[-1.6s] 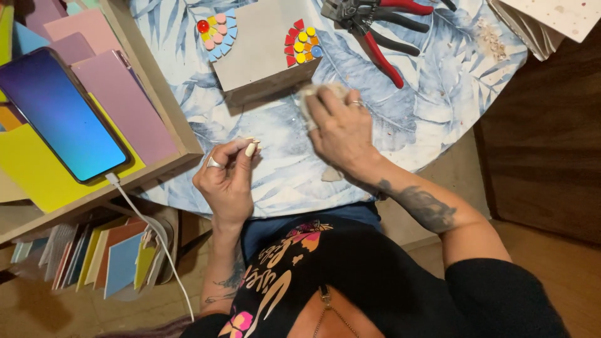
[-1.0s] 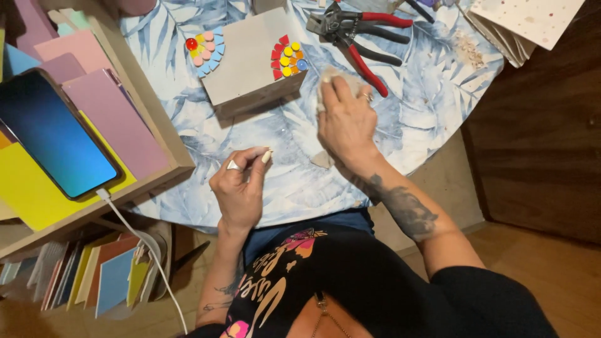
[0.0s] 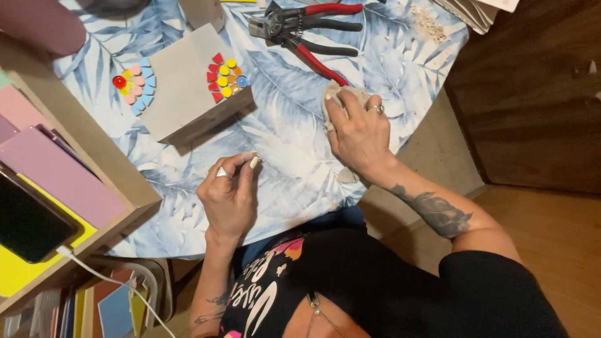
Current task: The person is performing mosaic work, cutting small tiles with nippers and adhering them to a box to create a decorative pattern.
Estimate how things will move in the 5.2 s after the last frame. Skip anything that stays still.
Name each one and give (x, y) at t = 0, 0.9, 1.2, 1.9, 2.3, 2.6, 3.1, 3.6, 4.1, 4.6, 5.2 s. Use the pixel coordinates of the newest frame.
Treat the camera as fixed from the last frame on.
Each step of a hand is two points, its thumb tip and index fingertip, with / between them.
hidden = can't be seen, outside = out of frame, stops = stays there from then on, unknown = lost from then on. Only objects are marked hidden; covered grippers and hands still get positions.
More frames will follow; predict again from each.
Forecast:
beige cloth rag: (342, 103) (401, 67) (404, 43) (329, 92) (398, 47) (402, 22) (423, 36) stops
left hand: (251, 160)/(252, 156) (268, 155)/(270, 150) (307, 133)/(309, 127) (305, 66)/(316, 48) (306, 73)/(318, 54) (307, 76)/(314, 66) (241, 148)/(236, 139) (238, 148)/(232, 140) (241, 148)/(240, 141) (230, 165)/(221, 151) (226, 183)/(205, 158)
right hand: (333, 125)/(329, 101) (407, 85)/(390, 77) (396, 64)/(397, 46) (319, 114)/(320, 93) (402, 60)/(390, 42) (406, 38)/(395, 12) (238, 151)/(234, 145) (230, 150)/(233, 147) (240, 146)/(241, 146) (241, 152)/(242, 150) (241, 164)/(228, 138)

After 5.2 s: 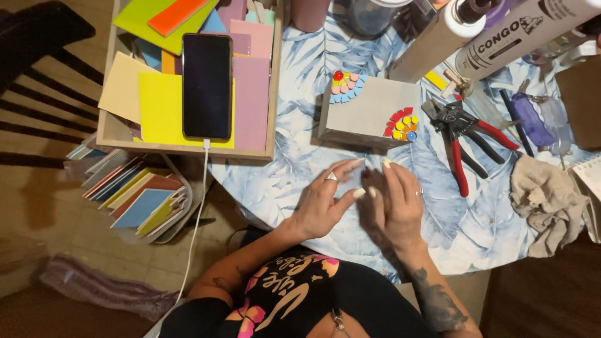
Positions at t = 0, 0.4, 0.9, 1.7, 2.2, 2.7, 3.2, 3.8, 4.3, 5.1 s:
left hand: (360, 193)/(359, 165) (303, 172)/(355, 153) (280, 312)/(308, 277) (150, 223)/(148, 216) (154, 232)/(154, 226) (140, 232)/(137, 228) (138, 232)/(132, 222) (149, 233)/(132, 215) (146, 231)/(134, 214) (149, 218)/(132, 214)
right hand: (374, 188)/(384, 165) (345, 230)/(374, 177) (333, 232)/(342, 201) (210, 254)/(206, 251) (165, 218)/(148, 213) (155, 215)/(150, 211) (152, 214)/(150, 209) (141, 205)/(139, 197) (142, 203)/(139, 196) (145, 207)/(140, 185)

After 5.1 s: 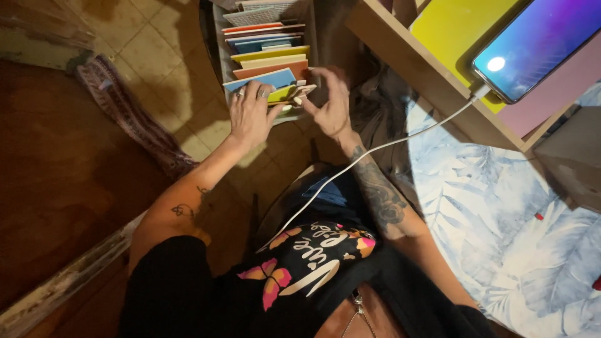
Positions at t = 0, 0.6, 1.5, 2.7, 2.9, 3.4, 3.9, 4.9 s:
left hand: (284, 108)/(271, 92) (279, 132)/(275, 133) (272, 148)/(261, 121) (280, 140)/(263, 109) (283, 139)/(266, 112) (280, 128)/(265, 93) (277, 128)/(268, 106) (280, 107)/(265, 74)
right hand: (298, 97)/(312, 70) (311, 111)/(314, 110) (331, 119)/(318, 92) (314, 127)/(317, 107) (305, 127)/(309, 103) (302, 123)/(307, 102) (303, 119)/(306, 98) (318, 103)/(340, 64)

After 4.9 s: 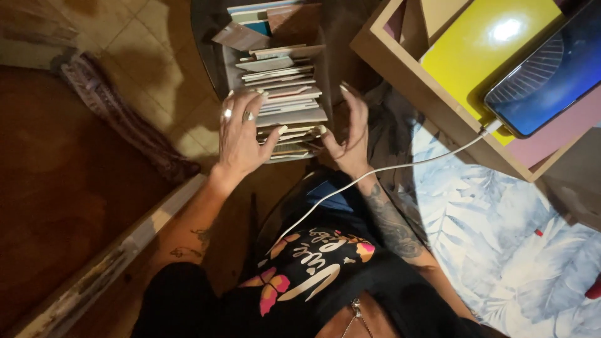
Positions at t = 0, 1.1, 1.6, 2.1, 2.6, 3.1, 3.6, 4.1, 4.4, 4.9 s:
smartphone: (547, 77) (547, 77) (547, 77) (547, 77) (547, 77) (547, 77) (547, 77) (583, 53) (583, 67) (316, 130)
white charging cable: (374, 171) (374, 171) (374, 171) (374, 171) (374, 171) (374, 171) (374, 171) (374, 171) (374, 171) outside
left hand: (280, 130)/(264, 99) (255, 78)/(253, 74) (261, 100)/(259, 101) (278, 81)/(253, 30) (279, 108)/(276, 91) (283, 105)/(275, 87) (450, 130)/(454, 83) outside/(569, 60) outside (357, 160)/(288, 142)
right hand: (320, 128)/(343, 90) (308, 143)/(313, 126) (308, 139)/(317, 112) (290, 129)/(296, 93) (291, 131)/(298, 98) (306, 156)/(316, 114) outside/(479, 296) outside outside outside

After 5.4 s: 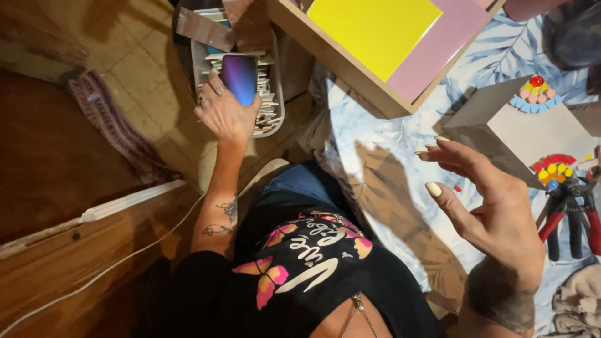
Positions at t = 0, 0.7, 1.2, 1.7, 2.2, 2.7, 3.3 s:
white charging cable: (122, 261) (168, 225) (168, 225) (168, 225) (168, 225) (168, 225) hidden
orange tile strip: hidden hidden hidden hidden (426, 226) (436, 217) (401, 20)
left hand: (258, 93)/(212, 73) (403, 96)/(386, 48) (350, 12)/outside outside (387, 160)/(398, 159) (416, 167)/(421, 157) (350, 11)/outside
right hand: (430, 189)/(440, 142) (410, 22)/outside outside outside (421, 228)/(408, 210) (447, 230)/(443, 206) (397, 41)/outside

